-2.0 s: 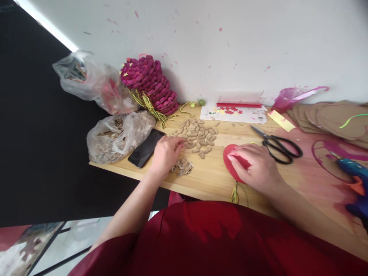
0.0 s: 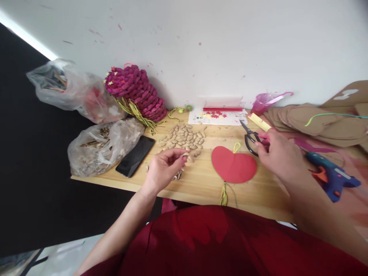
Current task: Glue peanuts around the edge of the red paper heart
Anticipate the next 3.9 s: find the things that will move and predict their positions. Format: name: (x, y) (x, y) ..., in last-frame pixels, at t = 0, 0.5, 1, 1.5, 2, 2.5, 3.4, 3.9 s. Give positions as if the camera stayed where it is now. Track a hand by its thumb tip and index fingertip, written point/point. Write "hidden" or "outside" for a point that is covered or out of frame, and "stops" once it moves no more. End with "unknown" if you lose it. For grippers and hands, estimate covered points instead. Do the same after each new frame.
black scissors: (252, 138) (247, 146) (230, 147) (222, 149) (221, 151) (211, 161) (210, 165) (211, 165)
peanut shell half: (186, 155) (197, 156) (203, 157) (206, 162) (209, 167) (193, 156) stops
left hand: (188, 157)/(189, 152) (201, 160)/(199, 152) (207, 160)/(202, 155) (207, 165)/(206, 161) (207, 167)/(207, 161) (190, 157)/(187, 153) stops
right hand: (258, 142)/(258, 137) (247, 151)/(252, 149) (214, 159)/(218, 155) (205, 163)/(209, 158) (207, 164)/(211, 161) (205, 169)/(217, 167) (203, 172)/(217, 170) (202, 171)/(220, 172)

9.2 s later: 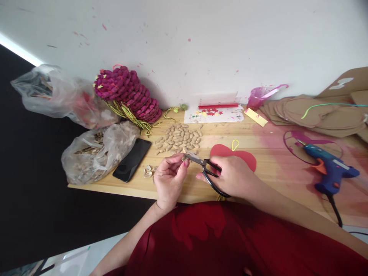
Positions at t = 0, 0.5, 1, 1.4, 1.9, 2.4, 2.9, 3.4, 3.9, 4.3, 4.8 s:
black scissors: (206, 166) (207, 164) (226, 155) stops
left hand: (188, 161)/(182, 159) (182, 160)/(177, 159) (151, 158)/(154, 157) (152, 156)/(156, 154) (152, 159)/(156, 157) (154, 166)/(163, 165) (150, 160)/(153, 156) (146, 157)/(149, 155) (147, 155)/(145, 158) (148, 154)/(152, 153) (158, 164)/(161, 165)
right hand: (198, 175)/(217, 174) (200, 169)/(217, 172) (216, 161)/(237, 166) (221, 154)/(235, 163) (220, 157)/(234, 163) (218, 157)/(234, 165) (219, 157)/(238, 166) (218, 159)/(239, 166) stops

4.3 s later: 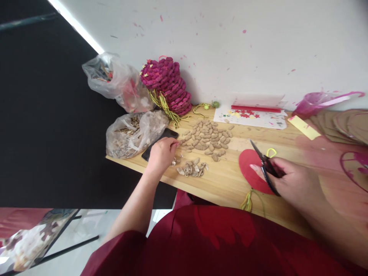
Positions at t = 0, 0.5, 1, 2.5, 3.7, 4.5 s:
left hand: (176, 144)/(178, 145) (183, 155)/(186, 158) (191, 158)/(199, 158) (179, 150)/(182, 148) (179, 152)/(182, 151) (178, 148)/(178, 145)
right hand: (252, 167)/(274, 177) (252, 167)/(274, 177) (253, 166)/(267, 173) (253, 164)/(270, 175) (251, 168)/(273, 178) (252, 167)/(274, 178)

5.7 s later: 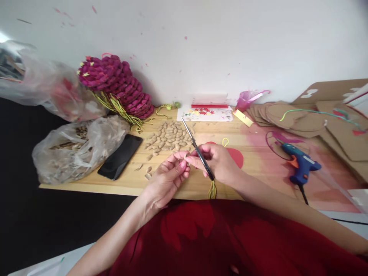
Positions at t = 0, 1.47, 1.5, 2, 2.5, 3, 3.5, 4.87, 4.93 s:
black scissors: (198, 151) (202, 170) (202, 170) (202, 170) (205, 169) (204, 172) stops
peanut shell half: (187, 158) (183, 161) (183, 161) (183, 162) (182, 163) (182, 165) (182, 166) (178, 164) (178, 165)
left hand: (190, 163)/(188, 154) (185, 165)/(178, 160) (185, 165)/(178, 160) (184, 166)/(177, 161) (181, 165)/(176, 162) (181, 167)/(177, 164) (180, 166)/(177, 164) (180, 168)/(170, 160) (180, 168)/(170, 160)
right hand: (185, 162)/(192, 161) (194, 184)/(212, 178) (194, 183)/(212, 178) (195, 184)/(214, 180) (198, 178)/(217, 176) (198, 183)/(217, 179) (197, 183)/(218, 179) (195, 184)/(215, 181) (195, 184)/(216, 181)

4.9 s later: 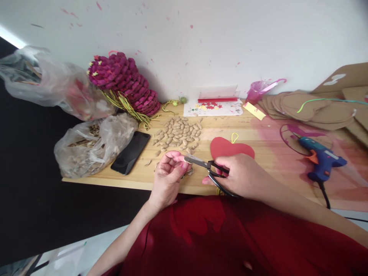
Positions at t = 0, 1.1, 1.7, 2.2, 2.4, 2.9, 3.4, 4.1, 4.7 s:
black scissors: (210, 169) (239, 151) (253, 144) stops
peanut shell half: (186, 160) (148, 156) hidden hidden hidden hidden hidden hidden hidden
left hand: (188, 164)/(178, 155) (148, 159)/(143, 153) (148, 149)/(156, 145) (148, 165)/(152, 163) (154, 165)/(156, 164) (159, 153)/(164, 150) (155, 170)/(158, 166) (151, 160)/(156, 157) (162, 173)/(164, 169)
right hand: (204, 179)/(225, 177) (227, 156)/(242, 159) (242, 145)/(251, 151) (244, 147)/(251, 149) stops

